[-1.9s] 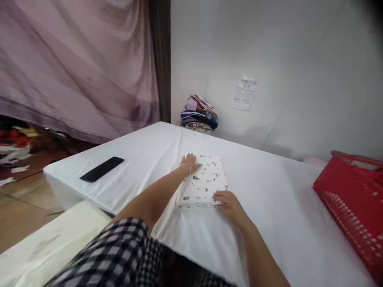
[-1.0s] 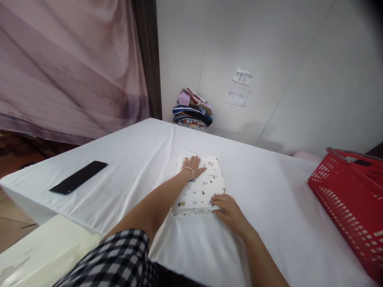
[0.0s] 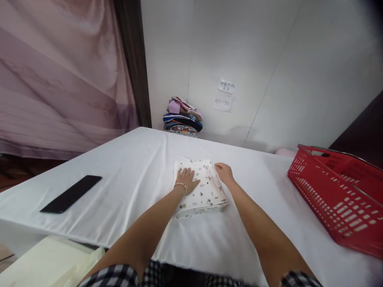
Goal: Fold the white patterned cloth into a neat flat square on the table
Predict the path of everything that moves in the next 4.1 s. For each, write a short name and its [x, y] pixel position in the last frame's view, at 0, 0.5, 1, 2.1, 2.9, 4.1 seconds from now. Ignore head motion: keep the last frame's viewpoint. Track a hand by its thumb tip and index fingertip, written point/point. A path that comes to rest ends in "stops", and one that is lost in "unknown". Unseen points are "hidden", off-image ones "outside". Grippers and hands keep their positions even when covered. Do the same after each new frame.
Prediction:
right hand: [217, 167]/[213, 167] [208, 164]/[209, 164] [208, 163]/[209, 163] [187, 164]/[191, 162] [199, 166]/[204, 161] [205, 186]/[210, 176]

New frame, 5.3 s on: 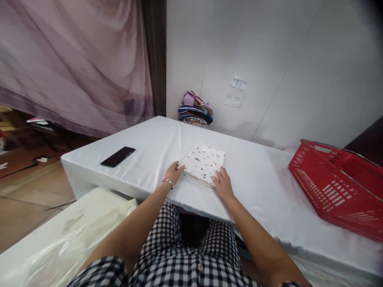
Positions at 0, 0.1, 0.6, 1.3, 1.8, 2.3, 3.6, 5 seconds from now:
left hand: [183, 166]/[179, 162] [183, 168]/[179, 163] [181, 172]/[181, 164] [179, 170]/[181, 166] [185, 174]/[191, 168] [187, 172]/[191, 168] [195, 177]/[197, 178] [211, 182]/[213, 180]
right hand: [214, 178]/[215, 172] [210, 183]/[210, 174] [210, 187]/[208, 176] [211, 185]/[208, 177] [210, 184]/[208, 177] [212, 181]/[208, 175] [210, 178]/[206, 175] [219, 167]/[217, 164]

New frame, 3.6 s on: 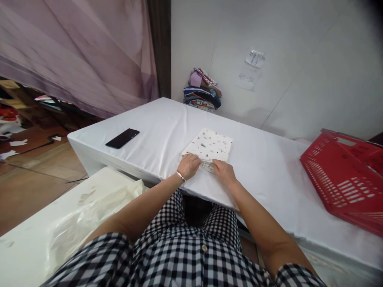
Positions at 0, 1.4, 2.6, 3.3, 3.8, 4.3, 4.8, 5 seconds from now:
left hand: [200, 163]/[201, 164] [215, 169]/[218, 167] [215, 174]/[215, 174] [212, 176]/[216, 173] [205, 162]/[207, 156] [197, 159]/[196, 153] [187, 146]/[185, 138] [182, 139]/[180, 133]
right hand: [215, 164]/[211, 161] [226, 154]/[223, 151] [229, 142]/[231, 139] [203, 157]/[199, 156] [205, 164]/[200, 161] [209, 168]/[206, 162] [205, 174]/[201, 163] [185, 176]/[183, 161]

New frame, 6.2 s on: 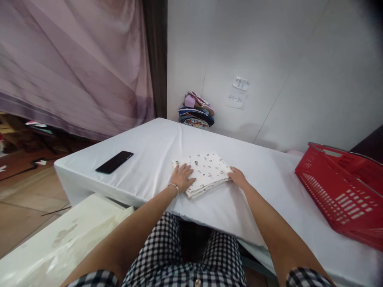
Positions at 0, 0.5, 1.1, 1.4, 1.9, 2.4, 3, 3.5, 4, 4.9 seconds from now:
white patterned cloth: [203, 173] [209, 177] [208, 177] [208, 177] [210, 178] [210, 167] stops
left hand: [195, 179]/[193, 171] [202, 195]/[201, 178] [191, 194]/[193, 186] [186, 176]/[180, 170] [191, 172]/[181, 168] [193, 160]/[182, 155] [190, 171]/[187, 163] [192, 178]/[196, 176] [200, 180]/[202, 178] [199, 174]/[200, 168]
right hand: [230, 174]/[230, 168] [230, 191]/[230, 179] [231, 201]/[229, 189] [232, 182]/[233, 175] [229, 179]/[236, 172] [230, 171]/[238, 165] [226, 179]/[224, 173] [222, 186]/[218, 179] [224, 186]/[221, 179] [221, 166]/[224, 161]

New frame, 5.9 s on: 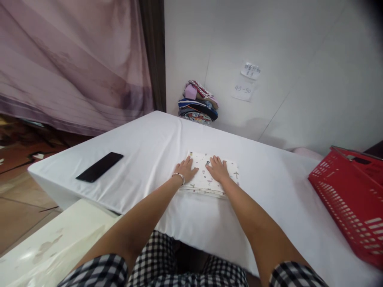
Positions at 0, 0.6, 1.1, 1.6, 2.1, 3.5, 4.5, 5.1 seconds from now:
left hand: [198, 169]/[193, 160] [200, 161]/[196, 153] [196, 159]/[195, 153] [196, 159]/[195, 152] [196, 159]/[195, 152] [195, 175]/[194, 166] unknown
right hand: [206, 165]/[210, 158] [207, 165]/[210, 158] [196, 161]/[198, 155] [222, 168]/[225, 161] [223, 169]/[226, 162] unknown

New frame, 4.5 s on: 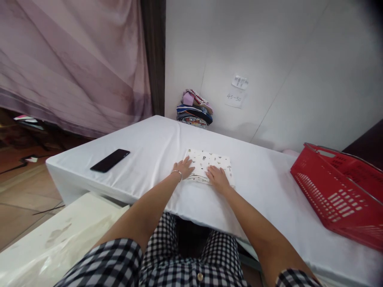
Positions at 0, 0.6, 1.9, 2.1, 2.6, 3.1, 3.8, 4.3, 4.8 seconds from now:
white patterned cloth: [208, 167] [208, 167] [211, 167] [211, 167] [214, 172] stops
right hand: [207, 173]/[206, 168] [217, 182]/[213, 176] [199, 186]/[193, 177] [203, 184]/[196, 178] [220, 195]/[212, 189] [218, 196]/[209, 189] [231, 202]/[219, 189] [210, 200]/[208, 187] [224, 198]/[217, 189]

